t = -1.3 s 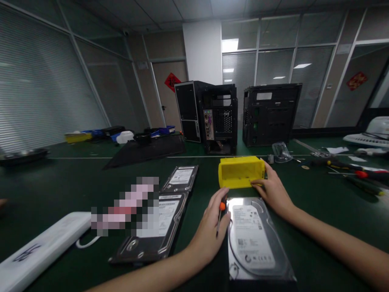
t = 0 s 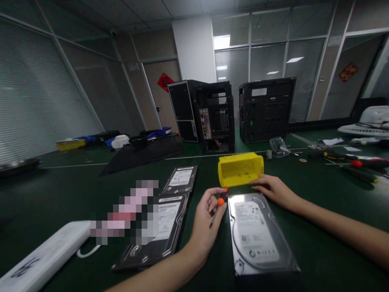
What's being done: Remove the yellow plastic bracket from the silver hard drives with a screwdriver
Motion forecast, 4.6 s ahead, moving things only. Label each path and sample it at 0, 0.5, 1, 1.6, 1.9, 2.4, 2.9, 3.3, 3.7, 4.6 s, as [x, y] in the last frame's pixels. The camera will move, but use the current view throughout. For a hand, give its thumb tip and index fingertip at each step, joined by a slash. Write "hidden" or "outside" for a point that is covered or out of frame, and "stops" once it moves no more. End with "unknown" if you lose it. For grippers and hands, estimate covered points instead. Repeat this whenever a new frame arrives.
orange and black screwdriver: [221, 202] [226, 189] [222, 186] [228, 189] [229, 187] [227, 185] [226, 185] [228, 185] [224, 182] [233, 176]
left hand: [227, 201]/[226, 192] [218, 189]/[227, 189] [227, 198]/[230, 194] [228, 195]/[234, 195] [220, 190]/[232, 189] [215, 188]/[225, 185] [219, 188]/[227, 187] [224, 190]/[227, 194] [218, 188]/[225, 191] [226, 195]/[234, 188]
right hand: [257, 188]/[248, 184] [258, 189]/[250, 188] [254, 189]/[247, 187] [260, 180]/[255, 179] [261, 178]/[257, 178] [261, 178]/[258, 178] [259, 181]/[257, 180] [259, 181]/[256, 181] [262, 177]/[259, 177] [262, 187]/[255, 186]

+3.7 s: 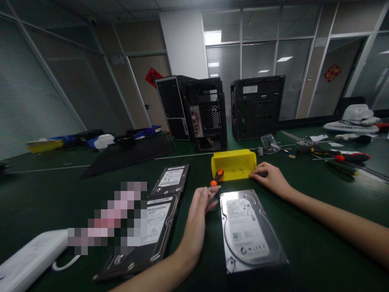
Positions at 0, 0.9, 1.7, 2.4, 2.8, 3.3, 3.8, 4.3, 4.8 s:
orange and black screwdriver: [215, 182] [224, 176] [230, 179] stops
left hand: [208, 190]/[216, 192] [217, 196]/[225, 189] [221, 198]/[228, 189] [221, 197]/[227, 188] [222, 198]/[228, 189] [221, 198]/[229, 189] [221, 198]/[229, 191] stops
right hand: [253, 176]/[250, 176] [253, 186]/[247, 184] [262, 194]/[249, 188] [263, 197]/[251, 188] [264, 195]/[252, 186] [264, 195]/[252, 187] [259, 191]/[252, 191] stops

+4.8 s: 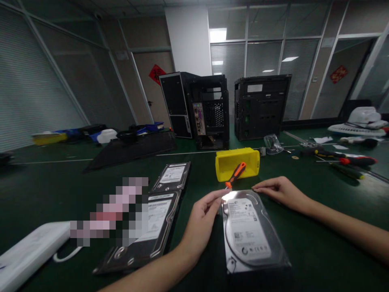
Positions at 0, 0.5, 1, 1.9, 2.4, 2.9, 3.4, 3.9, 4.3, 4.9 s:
orange and black screwdriver: [232, 178] [232, 178] [232, 179] [232, 179] [232, 179] [233, 179] [234, 163] [270, 147] [263, 157] [261, 159]
left hand: [223, 197]/[232, 192] [223, 198]/[232, 192] [223, 198]/[232, 192] [223, 197]/[232, 192] [222, 198]/[232, 191] [224, 198]/[233, 193] [228, 205]/[234, 187] [234, 215]/[224, 188] stops
right hand: [260, 192]/[252, 189] [260, 192]/[251, 189] [259, 192]/[251, 189] [261, 191]/[252, 188] [264, 187]/[255, 189] [265, 185]/[256, 184] [236, 155]/[230, 139] [273, 142]/[267, 133] [265, 152]/[258, 144] [263, 154]/[256, 146]

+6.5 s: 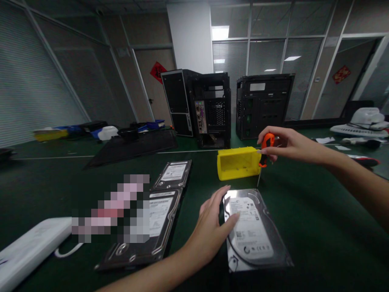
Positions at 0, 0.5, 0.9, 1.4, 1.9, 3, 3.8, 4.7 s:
right hand: [266, 155]/[260, 146] [263, 155]/[259, 146] [262, 154]/[258, 145] [262, 155]/[258, 146] [262, 155]/[259, 146] [259, 153]/[254, 141] [258, 152]/[253, 145] [259, 152]/[257, 148]

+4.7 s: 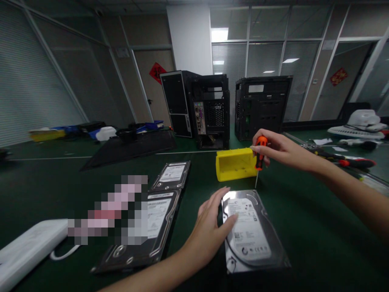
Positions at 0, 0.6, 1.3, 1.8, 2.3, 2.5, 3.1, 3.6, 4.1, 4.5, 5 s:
right hand: [257, 154]/[255, 150] [261, 143]/[249, 142] [261, 141]/[247, 140] [256, 149]/[254, 148] [260, 140]/[250, 146] [257, 146]/[250, 144] [263, 137]/[246, 137] [258, 144]/[247, 138] [263, 137]/[249, 141] [259, 143]/[251, 145] [259, 142]/[256, 149]

